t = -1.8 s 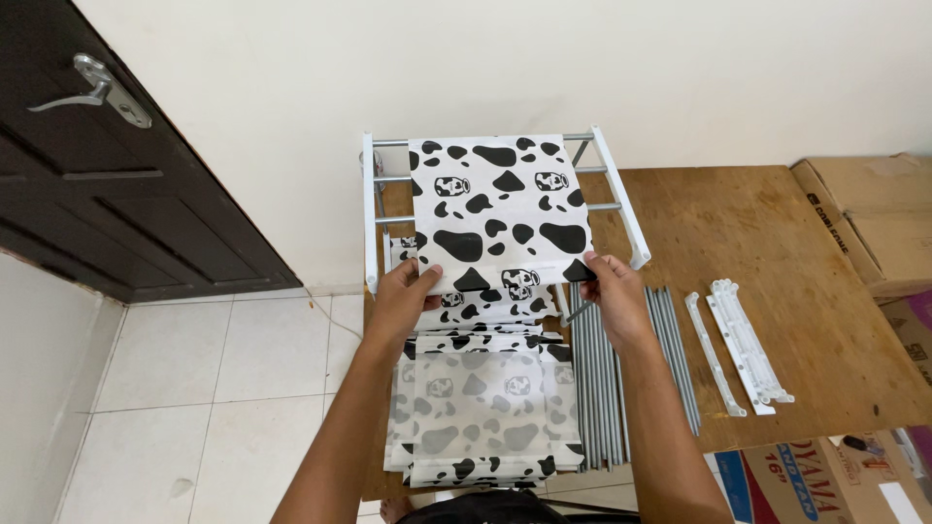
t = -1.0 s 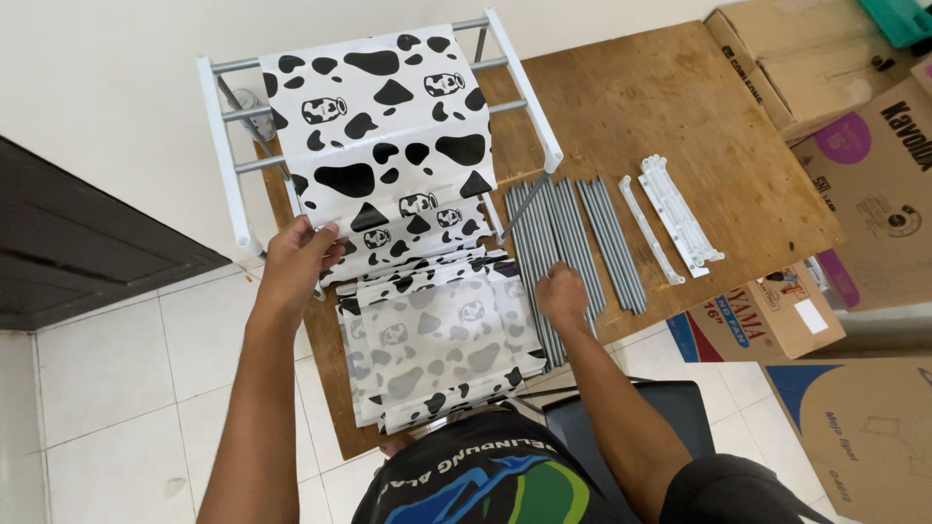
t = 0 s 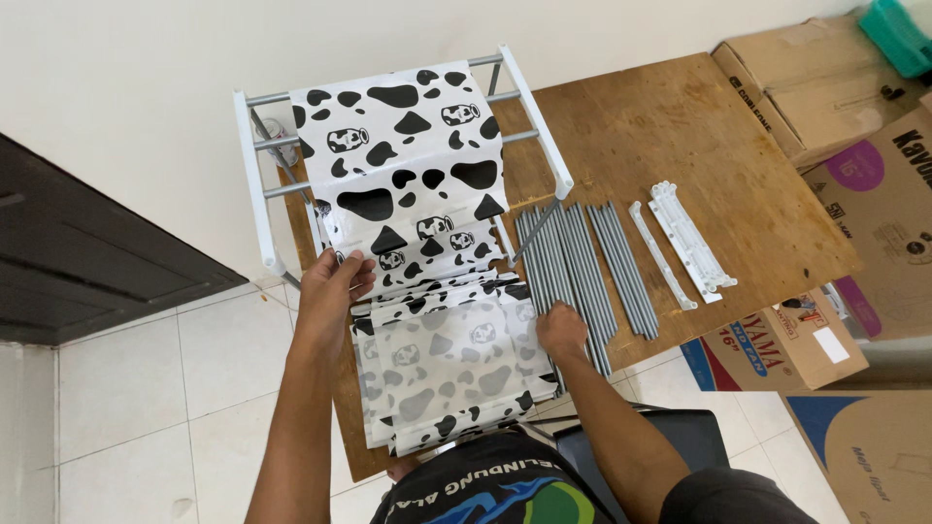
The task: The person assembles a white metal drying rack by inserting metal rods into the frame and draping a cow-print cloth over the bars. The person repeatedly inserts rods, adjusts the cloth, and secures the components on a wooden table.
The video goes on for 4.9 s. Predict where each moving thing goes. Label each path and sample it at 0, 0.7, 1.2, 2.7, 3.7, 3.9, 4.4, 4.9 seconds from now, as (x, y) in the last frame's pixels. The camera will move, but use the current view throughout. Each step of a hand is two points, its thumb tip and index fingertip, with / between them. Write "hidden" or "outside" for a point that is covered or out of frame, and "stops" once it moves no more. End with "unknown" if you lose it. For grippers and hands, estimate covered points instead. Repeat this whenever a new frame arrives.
gray metal rod: hidden (616, 226) (652, 175) (663, 164) (680, 140) (655, 161) (588, 203) (554, 205)
left hand: (356, 251)/(364, 253) (374, 237)/(392, 238) (364, 230)/(381, 231) (461, 208)/(469, 219) (465, 214)/(472, 220) (468, 210)/(476, 218) (476, 213)/(485, 213) (477, 214)/(486, 217)
right hand: (544, 314)/(557, 314) (599, 242)/(589, 252) (641, 176)/(620, 184) (641, 166)/(624, 172) (637, 153)/(616, 163) (614, 167)/(597, 177) (558, 197)/(548, 216) (543, 197)/(531, 216)

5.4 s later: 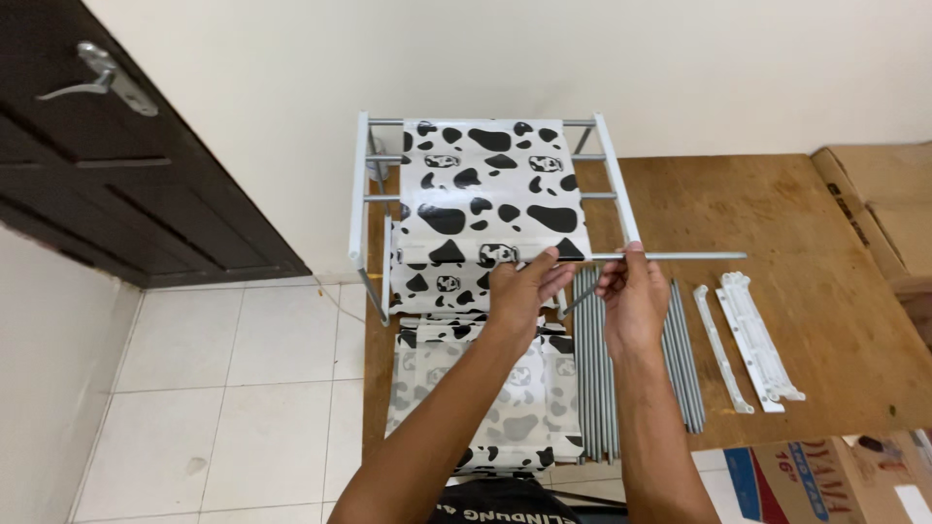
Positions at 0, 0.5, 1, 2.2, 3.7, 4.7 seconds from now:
gray metal rod: (606, 258) (572, 256) (544, 258) (521, 251) (529, 254) (518, 254)
left hand: (551, 250)/(560, 253) (547, 246)/(554, 255) (549, 247)/(556, 254) (376, 256)/(348, 231) (375, 260)/(361, 250) (372, 255)/(356, 251)

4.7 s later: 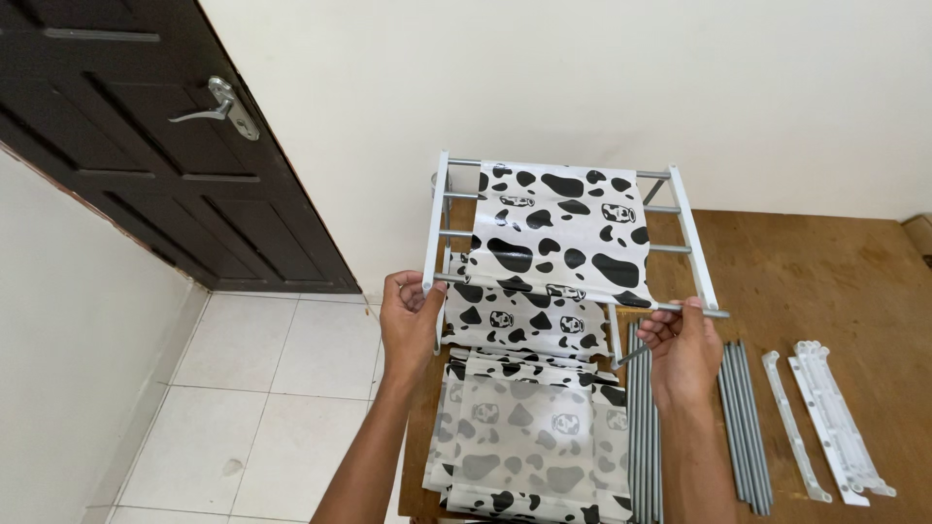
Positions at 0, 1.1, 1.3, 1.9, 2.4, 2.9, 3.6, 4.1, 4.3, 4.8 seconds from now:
right hand: (695, 299)/(674, 305) (701, 300)/(676, 309) (706, 301)/(678, 309) (709, 302)/(680, 306) (716, 303)/(685, 307) stops

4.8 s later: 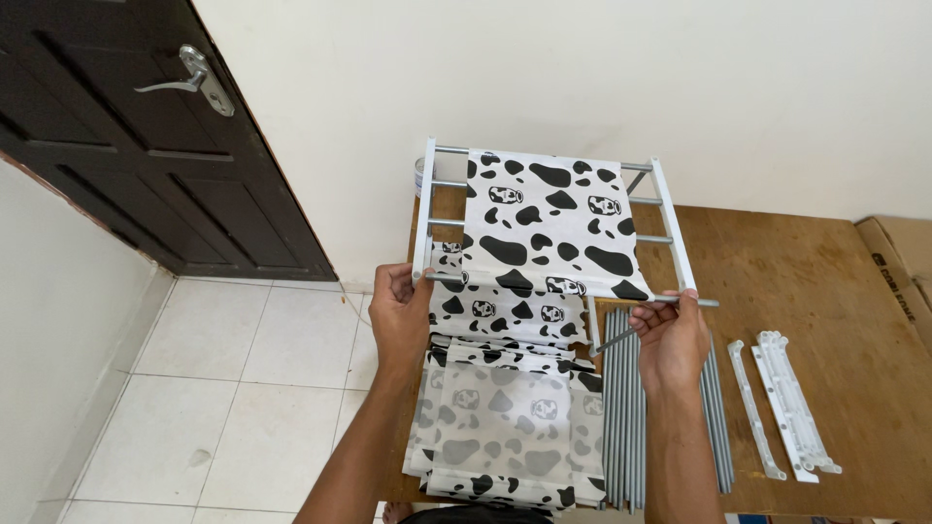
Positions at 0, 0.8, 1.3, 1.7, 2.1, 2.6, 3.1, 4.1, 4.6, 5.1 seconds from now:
gray metal rod: (571, 290) (572, 290) (572, 291) (572, 290) (572, 291) (568, 289) (570, 291) (603, 298) (707, 313) (785, 322)
left hand: (429, 270)/(420, 271) (429, 269)/(418, 270) (429, 269)/(419, 270) (428, 268)/(418, 269) (429, 269)/(419, 270) (430, 268)/(420, 268) (429, 273)/(417, 270) (484, 282)/(493, 293) (474, 281)/(481, 294) (474, 285)/(481, 299)
right hand: (695, 291)/(666, 294) (697, 290)/(668, 296) (697, 289)/(668, 297) (696, 289)/(667, 297) (696, 289)/(667, 296) (690, 290)/(663, 299) (692, 289)/(666, 298) (717, 297)/(687, 303) (810, 317)/(776, 317) (913, 341)/(873, 332)

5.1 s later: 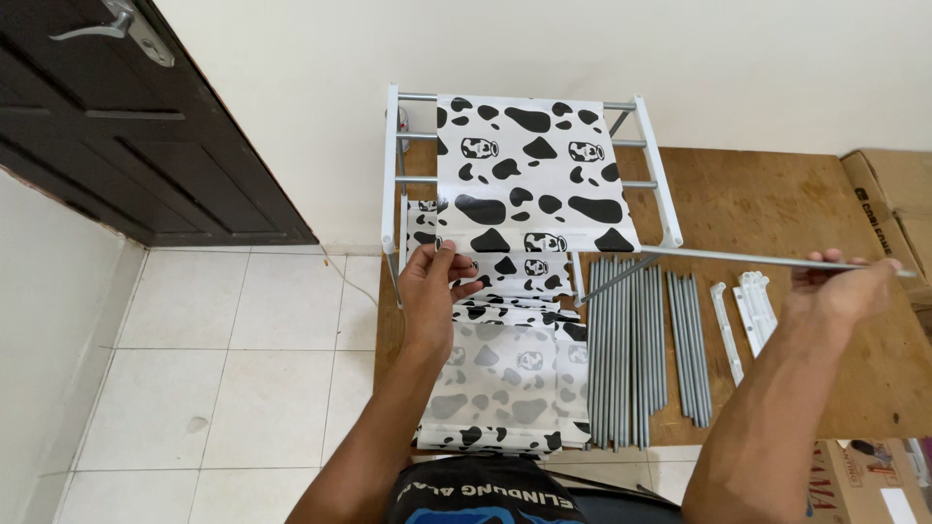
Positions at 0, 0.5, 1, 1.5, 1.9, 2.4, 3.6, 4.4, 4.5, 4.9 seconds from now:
gray metal rod: (772, 262) (780, 349) (628, 383) (611, 368) (605, 369) (603, 369) (604, 384) stops
left hand: (448, 244)/(457, 258) (445, 247)/(453, 264) (448, 256)/(455, 261) (445, 254)/(454, 259) (446, 254)/(454, 258) (447, 251)/(456, 256) (458, 252)/(461, 251) (462, 258)/(465, 254) stops
right hand: (900, 273)/(860, 267) (906, 292)/(868, 297) (615, 285)/(615, 293) (593, 298)/(598, 298) (589, 303)/(596, 304) (586, 307)/(598, 302) (673, 181)/(677, 177) (481, 449)/(474, 410) (480, 443)/(472, 408) (485, 418)/(483, 412)

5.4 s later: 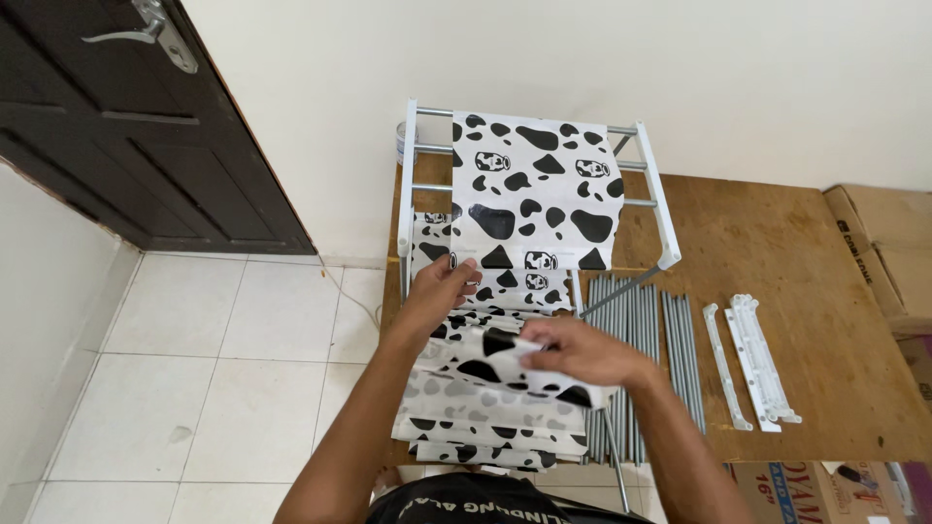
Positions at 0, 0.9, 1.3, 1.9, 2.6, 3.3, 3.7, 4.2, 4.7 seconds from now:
cow-print cloth panel: (533, 189) (479, 119) hidden hidden hidden hidden hidden hidden hidden
cow-print cloth panel: (513, 364) (541, 204) (536, 171) (535, 182) stops
left hand: (468, 259)/(475, 270) (503, 234)/(486, 237) (454, 168)/(456, 180) (445, 178)/(443, 192) stops
right hand: (524, 360)/(524, 361) (617, 159)/(606, 161) (621, 161)/(616, 147) (607, 170)/(611, 158) stops

